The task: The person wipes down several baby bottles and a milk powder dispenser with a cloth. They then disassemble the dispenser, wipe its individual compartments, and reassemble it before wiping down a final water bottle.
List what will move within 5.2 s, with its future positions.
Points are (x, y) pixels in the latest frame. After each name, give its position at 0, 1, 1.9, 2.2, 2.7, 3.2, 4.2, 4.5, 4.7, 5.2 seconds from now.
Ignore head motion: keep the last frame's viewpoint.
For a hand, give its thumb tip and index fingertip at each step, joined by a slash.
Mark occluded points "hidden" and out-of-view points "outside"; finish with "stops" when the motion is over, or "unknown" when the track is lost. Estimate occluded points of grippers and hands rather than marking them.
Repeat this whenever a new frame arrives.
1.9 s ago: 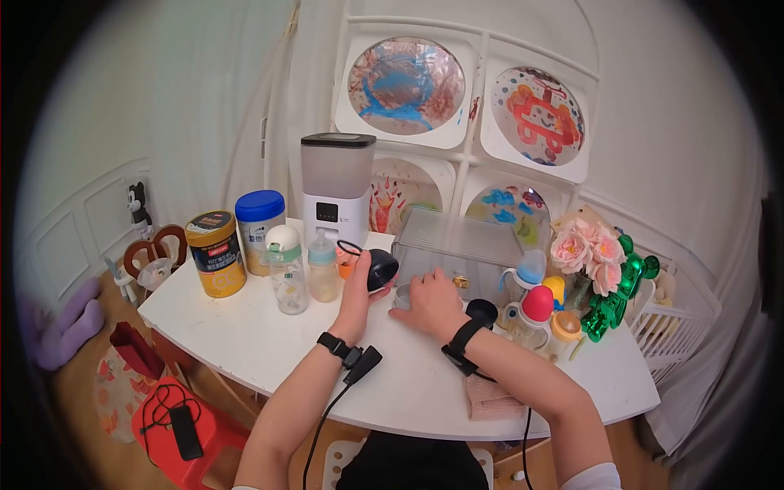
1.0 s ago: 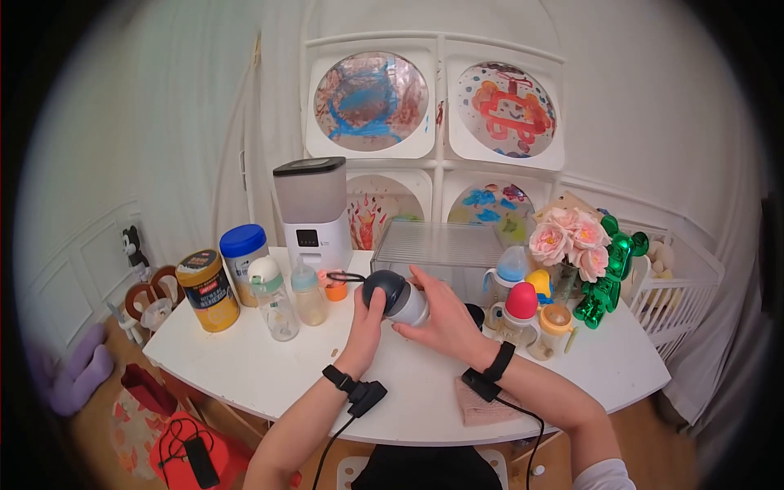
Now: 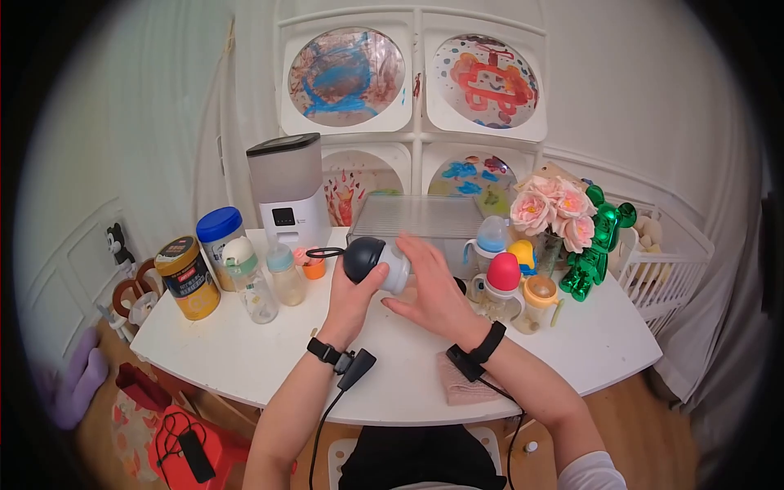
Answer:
navy domed dispenser lid with loop: (363, 258) (369, 262) (365, 272) (362, 277) (372, 272) (364, 269) (380, 280) (385, 260) (366, 252) (360, 253)
light blue dispenser compartment: (394, 269) (398, 270) (386, 278) (378, 282) (400, 286) (388, 285) (397, 307) (401, 286) (381, 278) (375, 276)
left hand: (384, 266)/(369, 247) (364, 254)/(374, 252) (354, 247)/(381, 257) (353, 248)/(379, 263) (363, 264)/(369, 245) (364, 254)/(359, 251) (399, 285)/(379, 259) (397, 277)/(386, 256) (376, 263)/(372, 249) (364, 255)/(365, 249)
right hand: (390, 293)/(403, 241) (403, 293)/(403, 247) (406, 305)/(382, 274) (404, 307)/(373, 292) (394, 293)/(402, 270) (388, 299)/(406, 262) (388, 329)/(396, 288) (387, 300)/(388, 277) (398, 287)/(402, 270) (410, 320)/(405, 304)

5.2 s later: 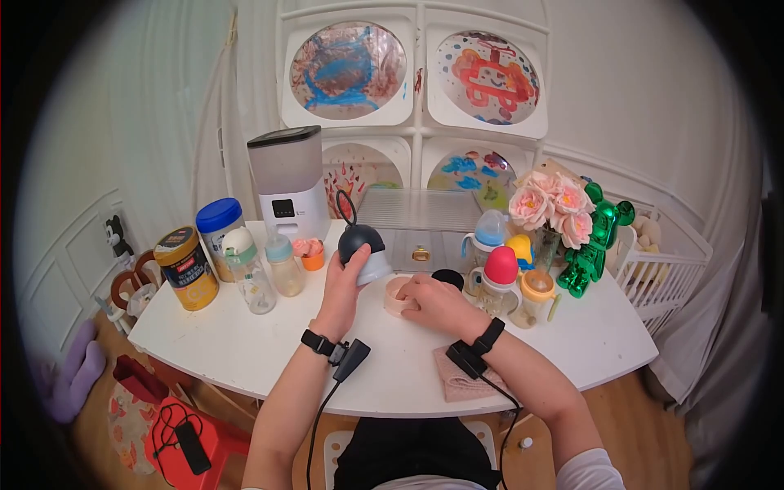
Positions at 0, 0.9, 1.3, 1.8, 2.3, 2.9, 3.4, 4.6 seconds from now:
light blue dispenser compartment: (374, 267) (371, 263) (378, 262) (392, 273) stops
left hand: (363, 246)/(364, 241) (346, 245)/(362, 242) (354, 246)/(359, 239) (385, 258)/(364, 241) (385, 259)/(370, 240) (385, 258)/(362, 241) (377, 263)/(389, 240) (382, 266)/(386, 242)
right hand: (408, 312)/(403, 296) (392, 314)/(409, 279) (384, 308)/(392, 267) (383, 302)/(390, 276) (387, 301)/(391, 273) (383, 302)/(393, 267) (398, 294)/(389, 275) (399, 291)/(384, 279)

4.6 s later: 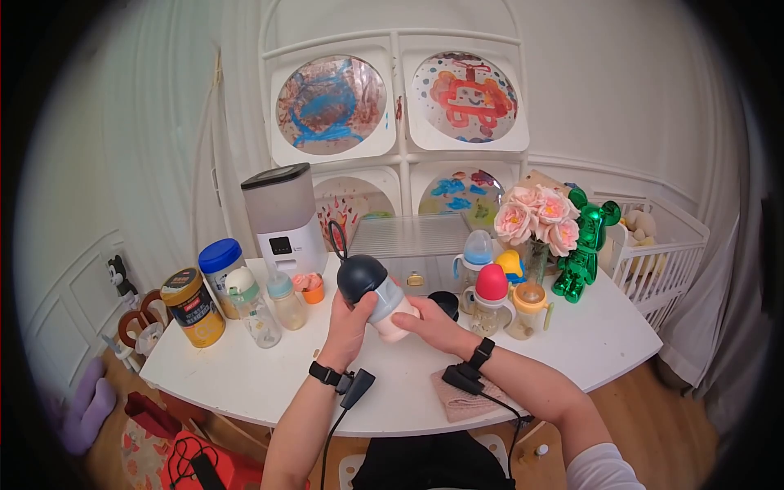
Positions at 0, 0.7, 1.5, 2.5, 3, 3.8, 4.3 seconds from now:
navy domed dispenser lid with loop: (360, 277) (359, 279) (366, 276) (366, 280) (372, 275) (375, 268) (377, 268)
left hand: (374, 296)/(378, 272) (381, 289)/(359, 271) (384, 296)/(363, 267) (372, 306)/(378, 279) (380, 305)/(368, 269) (378, 298)/(377, 274) (372, 290)/(382, 284)
right hand: (393, 317)/(380, 307) (383, 325)/(391, 288) (384, 327)/(395, 287) (399, 315)/(388, 297) (394, 328)/(383, 299) (389, 319)/(392, 283) (392, 321)/(393, 281)

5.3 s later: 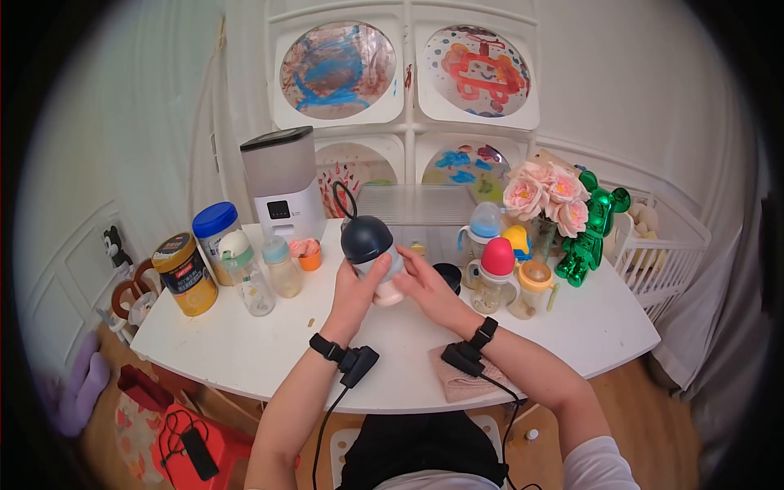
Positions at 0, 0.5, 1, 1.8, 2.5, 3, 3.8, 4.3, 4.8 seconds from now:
navy domed dispenser lid with loop: (365, 238) (358, 236) (351, 236) (337, 235) (352, 229) (349, 226) (355, 222) (353, 229) (378, 220)
light blue dispenser compartment: (381, 263) (372, 266) (363, 263) (359, 251) (370, 250) (366, 250) (373, 247) (371, 260) (385, 253)
pink dispenser compartment: (388, 293) (385, 287) (378, 285) (377, 266) (384, 271) (382, 276) (384, 271) (382, 286) (389, 277)
navy dispenser compartment: (447, 276) (430, 281) (413, 285) (397, 281) (399, 290) (392, 302) (394, 290) (390, 311) (393, 296)
left hand: (387, 256)/(381, 247) (383, 252)/(370, 242) (377, 248)/(360, 240) (354, 244)/(351, 235) (370, 248)/(363, 238) (358, 249)/(365, 237) (364, 249)/(354, 233) (349, 263)/(359, 240) (367, 258)/(364, 231)
right hand: (389, 285)/(394, 245) (427, 274)/(420, 252) (410, 286)/(424, 249) (388, 300)/(400, 256) (384, 302)/(391, 272) (392, 291)/(382, 273) (384, 296)/(398, 246) (391, 311)/(385, 254) (383, 305)/(388, 254)

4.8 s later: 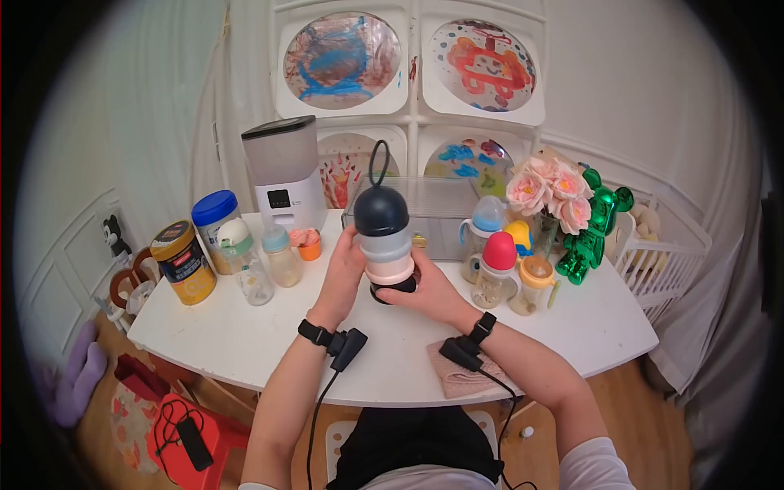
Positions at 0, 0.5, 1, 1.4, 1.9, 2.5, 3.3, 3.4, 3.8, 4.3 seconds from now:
navy domed dispenser lid with loop: (380, 211) (368, 220) (337, 218) (356, 220) (361, 222) (374, 228) (339, 223) (339, 222) (359, 224) (379, 221)
light blue dispenser compartment: (386, 244) (382, 250) (354, 236) (371, 246) (371, 251) (378, 258) (349, 244) (349, 244) (365, 252) (382, 255)
pink dispenser compartment: (390, 268) (395, 273) (367, 256) (375, 273) (377, 277) (382, 284) (356, 263) (357, 263) (370, 279) (386, 282)
navy dispenser compartment: (393, 288) (403, 286) (382, 278) (384, 298) (384, 302) (387, 309) (380, 306) (379, 306) (376, 304) (392, 307)
pink cloth: (461, 372) (461, 372) (461, 372) (461, 372) (454, 392) (388, 196) (374, 296) (377, 297) (434, 258) (411, 256)
left hand: (367, 248)/(365, 221) (393, 257)/(374, 228) (341, 230)/(364, 231) (345, 230)/(379, 237) (342, 230)/(381, 238) (349, 232)/(386, 235) (310, 231)/(366, 242) (310, 228)/(364, 238) (328, 225)/(379, 241) (371, 238)/(388, 247)
right hand: (382, 297)/(389, 245) (382, 302)/(392, 256) (392, 265)/(392, 248) (463, 335)/(445, 307) (481, 402)/(443, 367) (410, 209)/(398, 148) (406, 319)/(355, 287) (406, 318)/(359, 291) (435, 278)/(426, 244) (427, 278)/(414, 234)

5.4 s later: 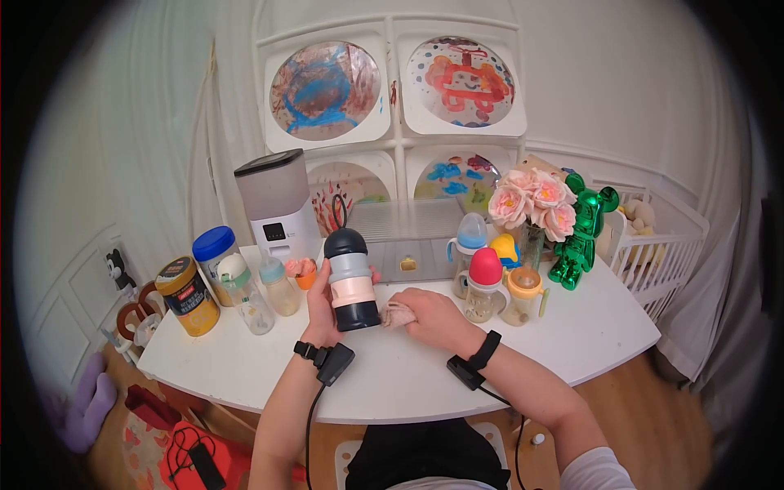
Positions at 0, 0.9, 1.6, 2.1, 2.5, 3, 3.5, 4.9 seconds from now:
navy domed dispenser lid with loop: (344, 244) (353, 247) (342, 248) (354, 251) (359, 250) (368, 252) (329, 251) (344, 251)
light blue dispenser compartment: (349, 267) (363, 272) (353, 273) (358, 280) (364, 280) (375, 286) (341, 273) (356, 274)
pink dispenser compartment: (353, 290) (363, 299) (357, 297) (360, 306) (367, 305) (381, 308) (350, 294) (354, 298)
navy dispenser compartment: (356, 316) (370, 322) (357, 322) (362, 332) (369, 327) (385, 330) (351, 318) (361, 323)
pink cloth: (397, 315) (384, 296) (386, 327) (398, 320) (420, 262) (392, 280) (380, 322) (380, 307)
left hand: (326, 256)/(360, 257) (345, 262)/(363, 268) (337, 262)/(350, 263) (338, 270)/(368, 265) (337, 270)/(362, 266) (357, 272)/(374, 265) (317, 262)/(349, 265) (341, 262)/(356, 267)
right hand: (411, 315)/(393, 301) (404, 307)/(376, 277) (405, 330)/(378, 318) (408, 325)/(395, 313) (417, 278)/(414, 245) (409, 297)/(389, 261) (397, 330)/(375, 317) (397, 321)/(368, 295)

